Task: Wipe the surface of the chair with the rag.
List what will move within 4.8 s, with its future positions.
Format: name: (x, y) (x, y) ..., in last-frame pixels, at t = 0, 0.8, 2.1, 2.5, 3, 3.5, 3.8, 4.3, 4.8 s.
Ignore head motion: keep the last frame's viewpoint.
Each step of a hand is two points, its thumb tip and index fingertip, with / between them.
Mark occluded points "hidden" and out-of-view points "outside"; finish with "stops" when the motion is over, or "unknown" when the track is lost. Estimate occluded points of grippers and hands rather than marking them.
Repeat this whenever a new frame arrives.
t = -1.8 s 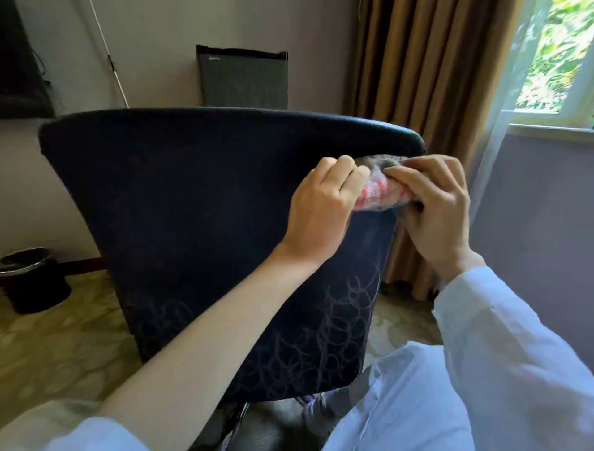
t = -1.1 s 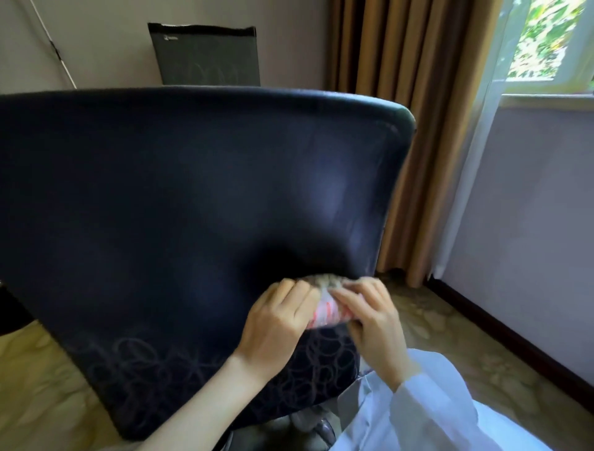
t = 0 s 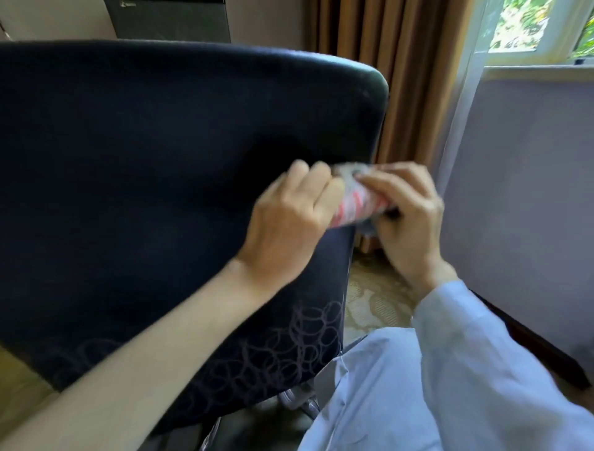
grey rag with red stripes: (355, 197) (322, 271) (180, 238) (206, 387) (63, 236) (155, 392) outside (40, 365) (139, 371)
left hand: (316, 192)/(328, 189) (296, 265)/(301, 270) (120, 241)/(145, 225) (186, 386)/(194, 382) (13, 245)/(24, 218) (136, 395)/(148, 382) outside (19, 363)/(33, 346) (118, 372)/(127, 361)
right hand: (371, 196)/(365, 172) (346, 275)/(324, 249) (221, 219)/(196, 203) (223, 381)/(216, 371) (112, 202)/(76, 192) (173, 386)/(162, 376) (22, 257)/outside (69, 357)/(56, 346) (155, 353)/(154, 348)

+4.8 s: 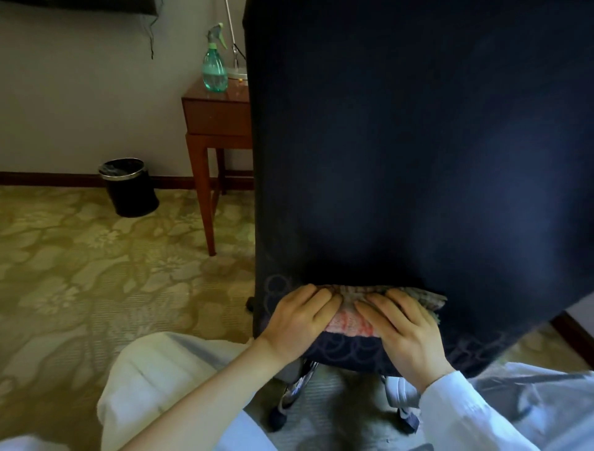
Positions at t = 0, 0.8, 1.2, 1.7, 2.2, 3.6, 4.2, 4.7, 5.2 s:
grey rag with red stripes: (353, 312) (442, 184) (352, 353) (381, 277) (443, 298) (370, 330) (367, 308) (376, 293) (391, 208)
left hand: (330, 303)/(338, 297) (392, 177)/(394, 161) (332, 347)/(339, 339) (352, 254)/(361, 254) (414, 284)/(422, 284) (346, 319)/(357, 314) (337, 297)/(348, 292) (343, 276)/(357, 272) (356, 200)/(359, 190)
right hand: (379, 302)/(365, 296) (542, 141)/(488, 130) (369, 347)/(360, 331) (410, 272)/(405, 254) (463, 283)/(457, 271) (404, 312)/(389, 303) (398, 297)/(387, 290) (412, 285)/(400, 274) (465, 185)/(437, 179)

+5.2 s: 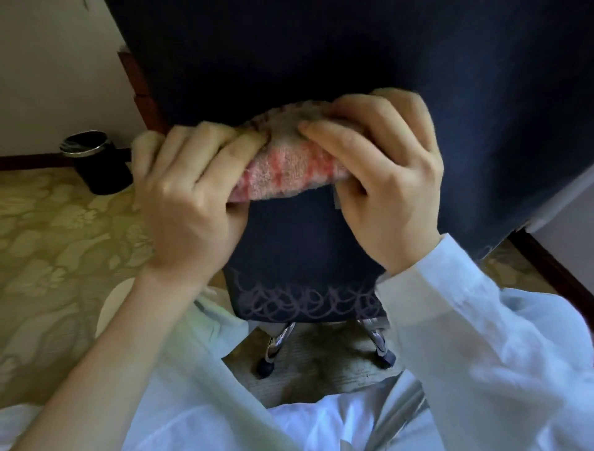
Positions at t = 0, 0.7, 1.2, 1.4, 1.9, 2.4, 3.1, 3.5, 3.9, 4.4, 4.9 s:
grey rag with red stripes: (283, 153) (272, 312) (225, 203) (234, 262) (248, 312) (254, 241) (248, 290) (336, 219) (385, 267) (422, 284) (431, 291)
left hand: (246, 148)/(250, 137) (256, 304)/(261, 304) (196, 193)/(201, 189) (217, 255)/(217, 251) (228, 310)/(233, 311) (222, 230)/(229, 221) (225, 290)/(235, 279) (302, 213)/(313, 203) (359, 251)/(364, 257) (402, 271)/(398, 285) (406, 274)/(411, 279)
right hand: (356, 119)/(327, 114) (288, 311)/(280, 303) (272, 183)/(249, 177) (254, 254)/(243, 247) (264, 325)/(253, 308) (293, 234)/(276, 221) (272, 296)/(258, 282) (385, 220)/(367, 204) (421, 266)/(406, 253) (420, 282)/(419, 269) (412, 304)/(418, 273)

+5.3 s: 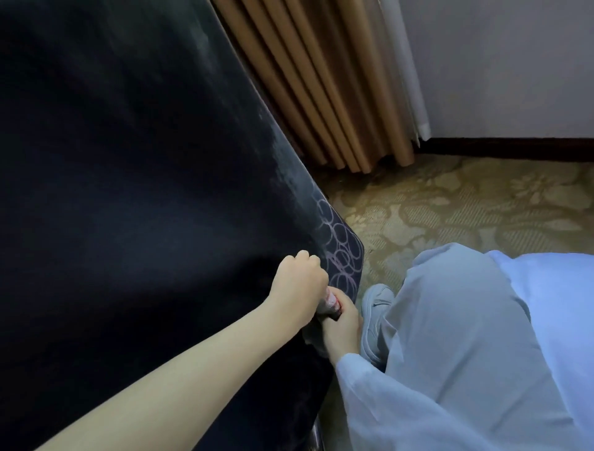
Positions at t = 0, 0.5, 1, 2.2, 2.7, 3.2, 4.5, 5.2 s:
grey rag with red stripes: (328, 303) (347, 203) (308, 234) (303, 190) (305, 183) (302, 144) (321, 169) (341, 215)
left hand: (308, 291)/(317, 273) (347, 188)/(341, 171) (298, 223)/(294, 203) (288, 192)/(286, 165) (278, 168)/(288, 149) (293, 117)/(290, 105) (320, 158)/(310, 136) (326, 207)/(334, 196)
right hand: (327, 324)/(315, 294) (346, 219)/(336, 194) (302, 248)/(294, 219) (300, 202)/(287, 177) (305, 200)/(293, 170) (298, 156)/(291, 134) (319, 183)/(311, 157) (345, 228)/(333, 208)

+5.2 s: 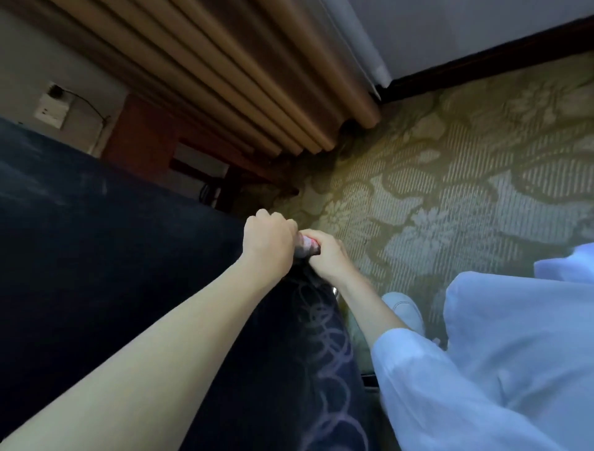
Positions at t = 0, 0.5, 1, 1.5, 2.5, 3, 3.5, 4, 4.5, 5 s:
grey rag with red stripes: (306, 245) (310, 309) (313, 289) (310, 229) (308, 329) (286, 261) outside (346, 322) (348, 328) outside
left hand: (279, 246)/(286, 223) (278, 309)/(286, 277) (273, 299)/(286, 266) (287, 225)/(291, 208) (264, 334)/(281, 298) (256, 251)/(263, 225) outside/(221, 408) (309, 334)/(323, 299) (318, 329)/(328, 298) outside
right hand: (319, 259)/(292, 236) (323, 323)/(289, 302) (335, 304)/(299, 274) (322, 237)/(294, 226) (329, 348)/(289, 314) (297, 274)/(268, 247) outside/(231, 424) (358, 337)/(330, 308) (353, 339)/(330, 318) outside

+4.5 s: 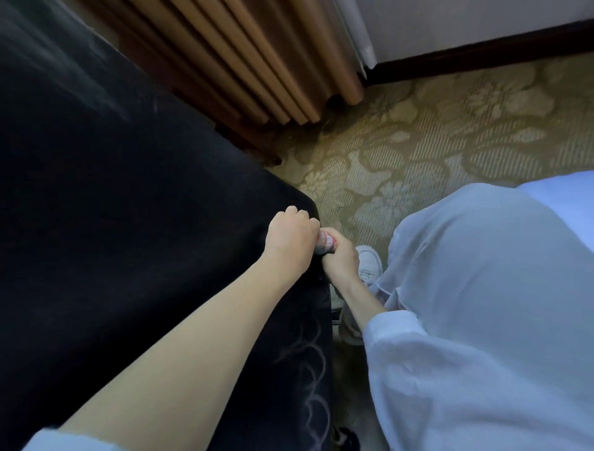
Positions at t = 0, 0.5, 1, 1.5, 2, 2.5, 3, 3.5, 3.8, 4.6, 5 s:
grey rag with red stripes: (324, 243) (284, 362) (308, 278) (322, 233) (318, 326) (320, 306) (315, 236) (257, 261) (259, 278) (314, 238) (316, 281)
left hand: (301, 240)/(310, 219) (249, 370)/(270, 325) (282, 277)/(294, 256) (303, 227)/(311, 213) (290, 320)/(302, 291) (294, 307)/(306, 283) (291, 233)/(300, 220) (219, 257)/(237, 227) (218, 287)/(241, 240) (291, 235)/(305, 218) (291, 275)/(309, 248)
right hand: (327, 254)/(310, 237) (290, 374)/(263, 337) (314, 283)/(300, 261) (327, 244)/(313, 227) (317, 336)/(296, 319) (320, 304)/(309, 289) (322, 251)/(306, 234) (274, 282)/(246, 258) (269, 299)/(245, 265) (320, 254)/(310, 233) (327, 298)/(309, 273)

